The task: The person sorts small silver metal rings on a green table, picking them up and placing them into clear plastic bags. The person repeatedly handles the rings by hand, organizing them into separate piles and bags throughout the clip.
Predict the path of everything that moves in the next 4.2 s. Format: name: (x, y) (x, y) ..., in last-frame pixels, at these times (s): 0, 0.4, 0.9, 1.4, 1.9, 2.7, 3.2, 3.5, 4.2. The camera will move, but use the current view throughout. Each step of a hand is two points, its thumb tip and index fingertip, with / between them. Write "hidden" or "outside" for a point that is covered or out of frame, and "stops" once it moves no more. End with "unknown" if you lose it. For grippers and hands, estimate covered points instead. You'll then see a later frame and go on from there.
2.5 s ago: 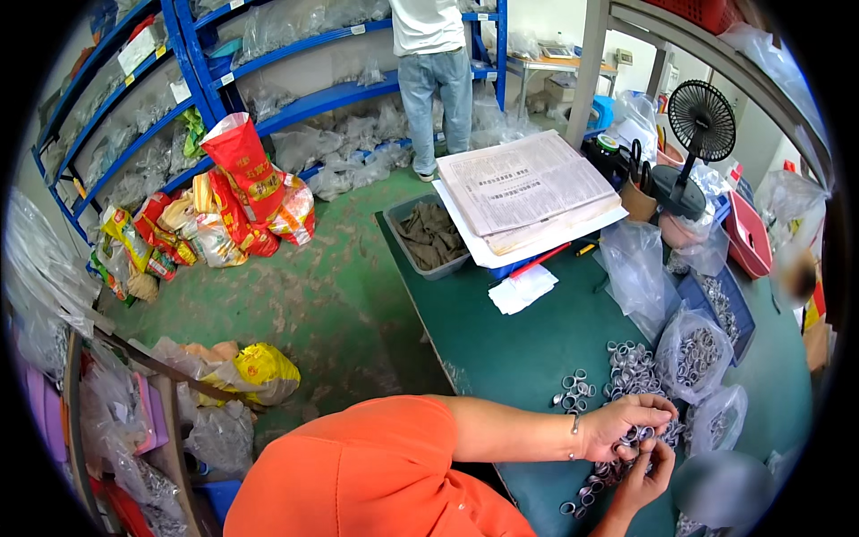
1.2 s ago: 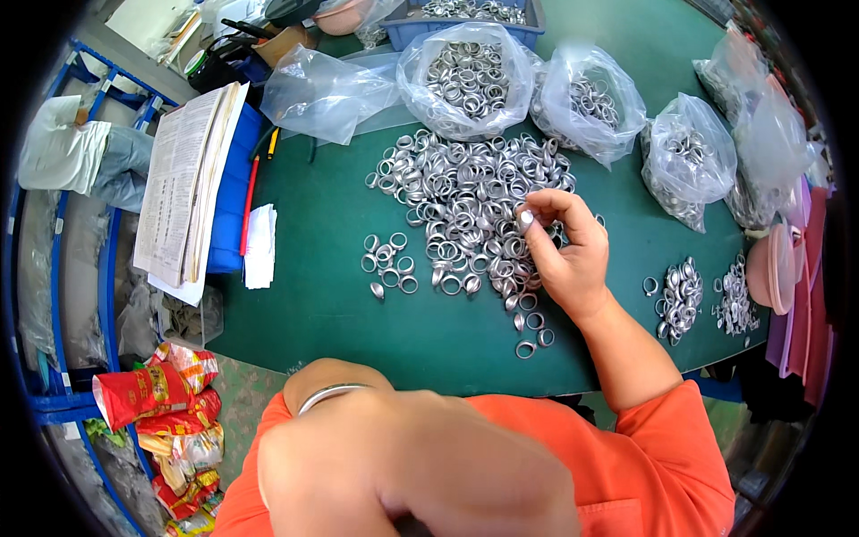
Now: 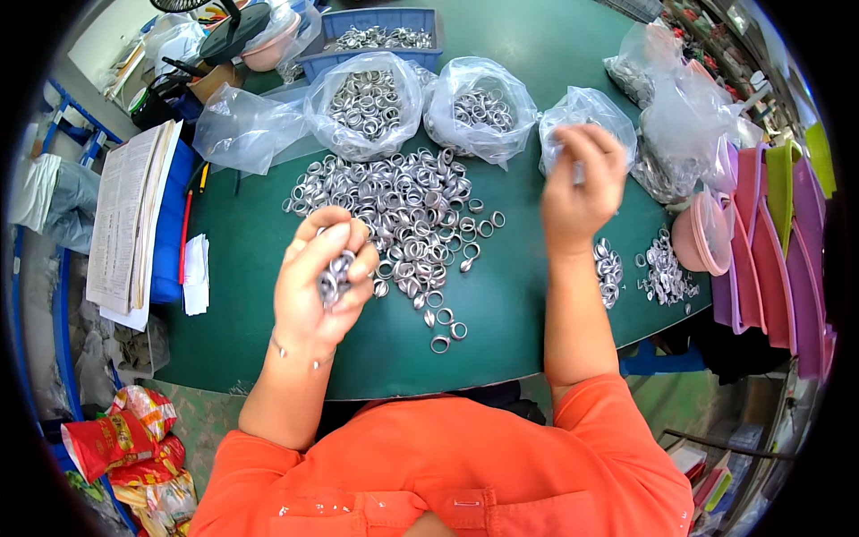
handful of silver rings: (334, 278) (346, 246) (363, 255) (342, 257) (356, 263) (367, 255) (86, 406) (77, 422) (83, 421)
left hand: (332, 227)/(339, 213) (323, 214)/(342, 199) (339, 222)/(365, 199) (316, 223)/(331, 206) (351, 225)/(358, 219) (362, 225)/(368, 211) (63, 400)/(62, 394) (68, 424)/(68, 427) (77, 426)/(78, 426)
right hand: (566, 147)/(564, 128) (409, 245)/(397, 228) (392, 259)/(397, 243) (411, 233)/(407, 222) (416, 231)/(423, 211) (436, 224)/(433, 220) (434, 222)/(430, 212) (433, 220)/(429, 213) (419, 226)/(417, 214)

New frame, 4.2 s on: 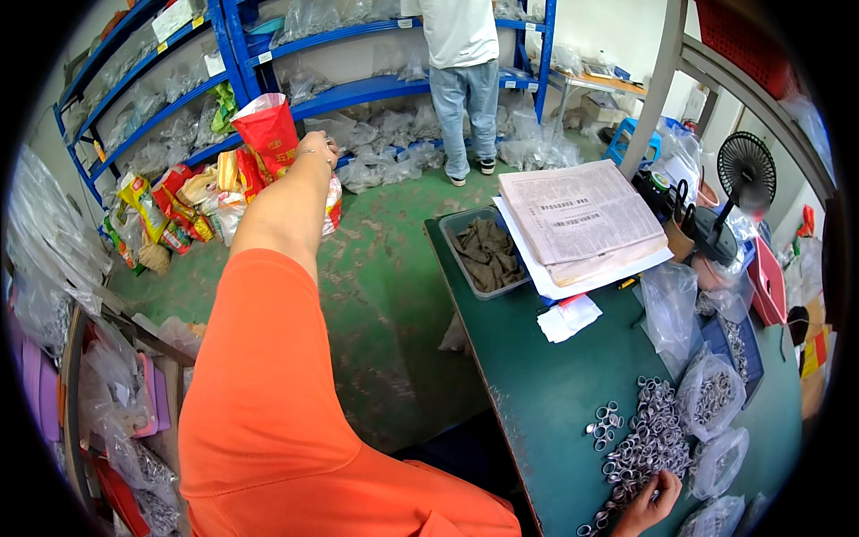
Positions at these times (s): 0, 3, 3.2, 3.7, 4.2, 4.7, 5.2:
handful of silver rings: (330, 144) hidden hidden (656, 440) (641, 425) (636, 416) (637, 443)
right hand: (657, 475)/(663, 470) (661, 487)/(666, 483) (661, 488)/(664, 484) (662, 483)/(668, 483) (661, 481)/(668, 481) (698, 455)/(700, 451) (654, 445)/(663, 438)

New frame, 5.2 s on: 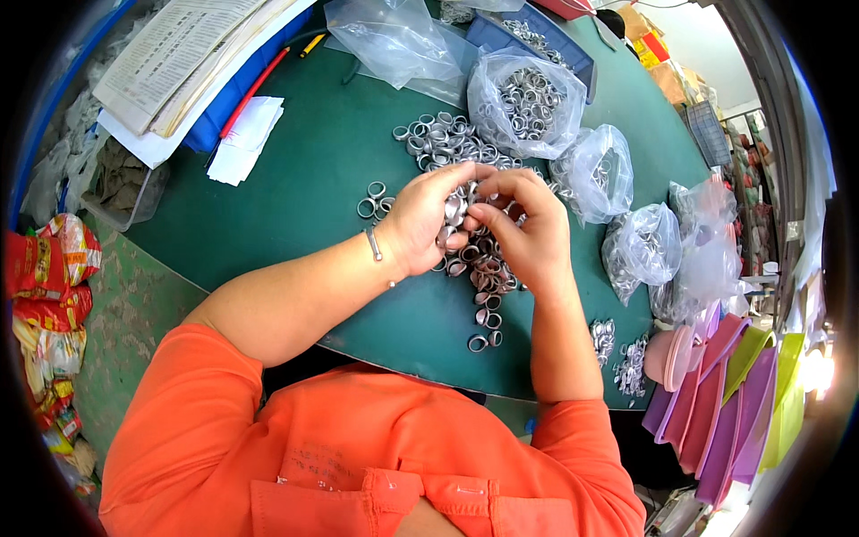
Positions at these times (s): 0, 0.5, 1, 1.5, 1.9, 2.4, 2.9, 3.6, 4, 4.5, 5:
handful of silver rings: (455, 215) (463, 230) (458, 225) (463, 221) (465, 242) (463, 241) (466, 229) (454, 215) (457, 232) (462, 236) (452, 216)
silver ring: (472, 195) (494, 223) (514, 222) hidden hidden hidden hidden hidden hidden hidden hidden
silver ring: hidden hidden hidden (485, 191) (505, 225) (533, 232) (589, 207) hidden hidden hidden hidden
silver ring: hidden hidden hidden hidden (489, 218) (492, 218) (497, 219) (519, 221) (555, 226) hidden hidden
silver ring: hidden hidden hidden hidden hidden hidden hidden hidden hidden (495, 212) (533, 229)
left hand: (467, 163)/(495, 175) (485, 208)/(498, 193) (484, 184)/(492, 189) (482, 180)/(493, 194) (488, 198)/(503, 212) (492, 195)/(498, 212) (493, 209)/(493, 204) (472, 180)/(493, 183) (483, 195)/(494, 197) (491, 197)/(489, 196) (464, 170)/(491, 179)
right hand: (481, 206)/(487, 191) (501, 224)/(509, 215) (515, 221)/(517, 209) (536, 162)/(537, 142) (511, 231)/(516, 223) (536, 229)/(526, 220) (590, 203)/(607, 193) (517, 229)/(568, 210) (559, 225)/(570, 223) (494, 217)/(505, 201) (535, 226)/(530, 214)

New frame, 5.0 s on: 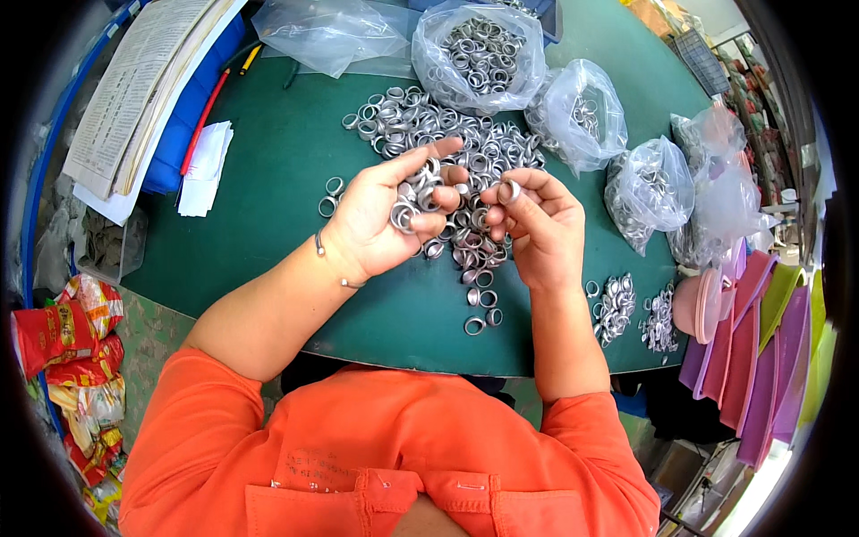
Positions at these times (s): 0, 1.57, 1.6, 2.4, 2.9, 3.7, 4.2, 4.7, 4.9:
handful of silver rings: (416, 196) (426, 221) (427, 220) (426, 217) (421, 210) (426, 210) (422, 199) (426, 218) (430, 203)
silver ring: hidden (460, 190) (459, 189) (463, 185) (489, 187) (522, 175) hidden hidden hidden
silver ring: hidden hidden hidden hidden hidden (460, 191) (459, 173) (484, 192) (552, 187)
left hand: (417, 144)/(451, 146) (449, 177)/(465, 170) (448, 177)/(464, 169) (447, 173)/(456, 165) (446, 172)/(453, 157) (455, 190)/(458, 175) (449, 178)/(454, 162) (447, 171)/(449, 165) (460, 181)/(461, 178)
right hand: (509, 188)/(502, 175) (514, 189)/(500, 174) (515, 189)/(500, 175) (538, 95)/(532, 68) (494, 198)/(514, 158) (531, 179)/(538, 173) (459, 186)/(477, 151) (486, 202)/(514, 169) (531, 182)/(553, 187)

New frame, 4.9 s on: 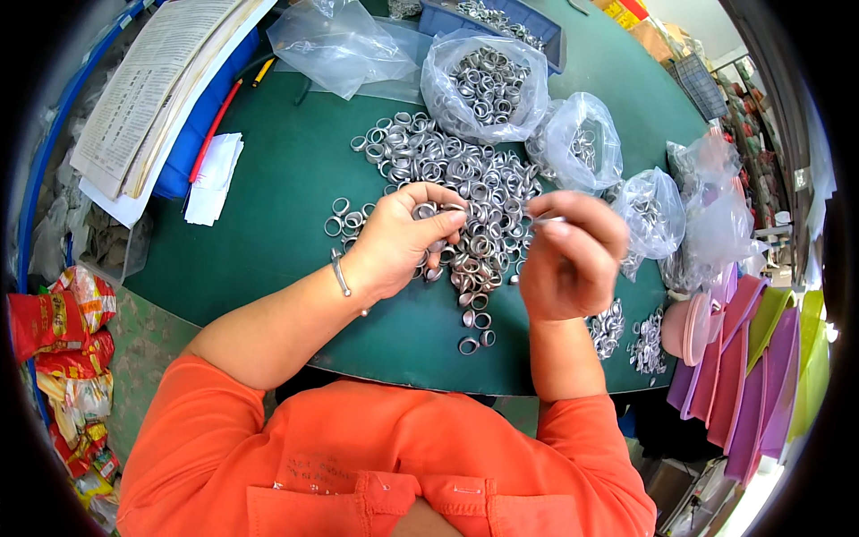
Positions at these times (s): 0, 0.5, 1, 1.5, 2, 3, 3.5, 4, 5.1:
handful of silver rings: (431, 228) (432, 228) (428, 236) (427, 245) (426, 243) (435, 255) (435, 251) (435, 249) (435, 271)
silver ring: hidden (455, 212) (482, 222) (500, 216) hidden hidden hidden hidden hidden
silver ring: hidden hidden hidden hidden hidden (454, 227) (507, 220) (511, 218) (481, 237)
left hand: (460, 209)/(462, 205) (464, 224)/(460, 211) (464, 216)/(459, 205) (452, 205)/(461, 198) (447, 195)/(449, 203) (442, 186)/(485, 210) (454, 217)/(471, 208) (455, 200)/(479, 210) (468, 223)/(475, 229)
right hand: (528, 215)/(549, 222) (468, 209)/(464, 196) (492, 219)/(498, 206) (505, 213)/(504, 198) (467, 224)/(461, 202) (465, 233)/(462, 216) (509, 221)/(502, 207) (516, 216)/(500, 208) (480, 244)/(491, 230)

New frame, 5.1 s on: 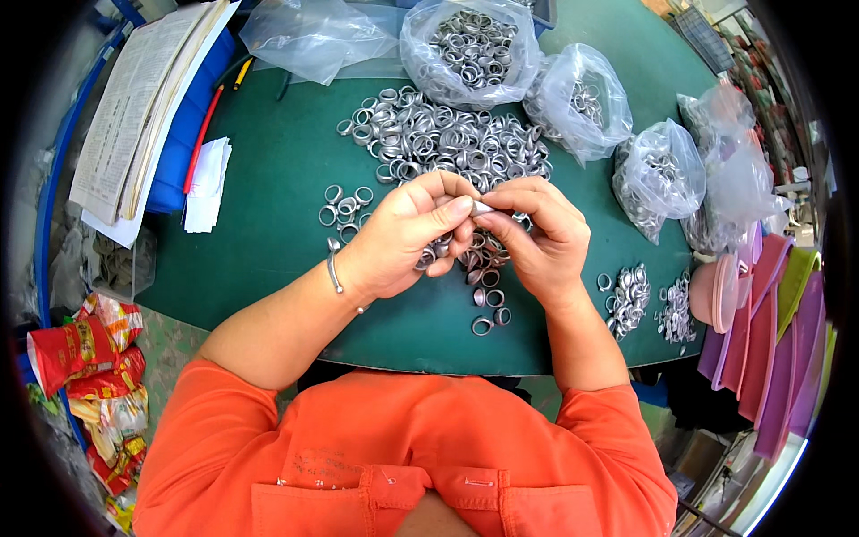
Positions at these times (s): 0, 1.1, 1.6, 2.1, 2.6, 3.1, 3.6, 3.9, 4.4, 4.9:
handful of silver rings: (434, 250) (437, 236) (411, 205) (426, 235) (426, 224) (425, 232) (421, 240) (414, 230) (432, 244) (431, 258)
silver ring: (481, 208) (486, 205) (510, 189) (502, 191) (503, 205) hidden hidden hidden hidden hidden
silver ring: hidden hidden hidden hidden (466, 204) (474, 200) (473, 198) (522, 195) hidden hidden
silver ring: hidden hidden hidden hidden hidden hidden hidden (445, 197) (449, 223) (460, 226)
left hand: (464, 194)/(473, 200) (458, 193)/(467, 186) (412, 146)/(433, 168) (453, 181)/(469, 191) (461, 203)/(464, 185) (458, 194)/(463, 190) (452, 193)/(459, 186) (433, 176)/(448, 171) (437, 168)/(483, 200) (452, 184)/(485, 194)
right hand: (481, 216)/(490, 200) (493, 208)/(499, 193) (515, 188)/(524, 160) (509, 195)/(523, 175) (504, 206)/(549, 177) (607, 140)/(613, 118) (474, 216)/(489, 204) (532, 191)/(535, 182) (488, 216)/(498, 184) (477, 221)/(478, 210)

